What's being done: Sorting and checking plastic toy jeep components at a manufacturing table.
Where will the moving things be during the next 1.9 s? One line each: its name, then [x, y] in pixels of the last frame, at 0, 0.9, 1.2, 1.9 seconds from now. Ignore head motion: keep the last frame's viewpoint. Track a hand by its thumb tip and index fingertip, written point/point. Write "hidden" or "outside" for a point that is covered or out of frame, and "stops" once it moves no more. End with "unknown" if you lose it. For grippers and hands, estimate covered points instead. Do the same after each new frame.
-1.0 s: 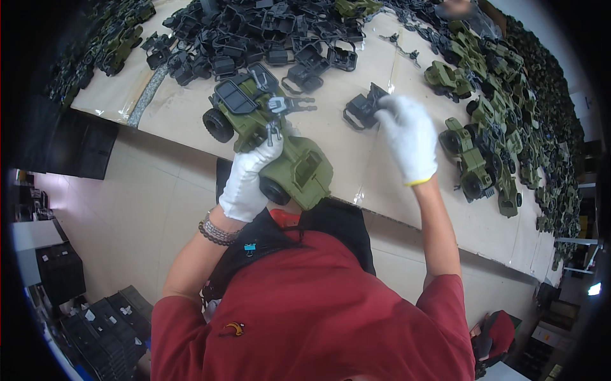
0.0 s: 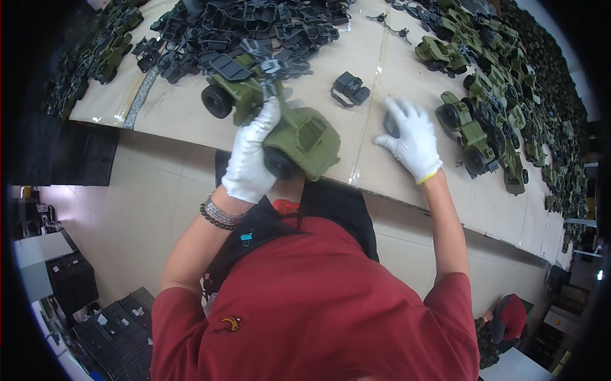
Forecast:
olive green toy jeep: [274, 119] [264, 120] [263, 110] [101, 15]
dark gray plastic jeep part: [393, 123] [347, 109] [316, 102] hidden
left hand: [264, 100]/[288, 94] [285, 125]/[287, 112] [239, 80]/[291, 81] unknown
right hand: [390, 126]/[399, 95] [307, 200]/[325, 108] [278, 195]/[296, 80] [348, 2]/outside

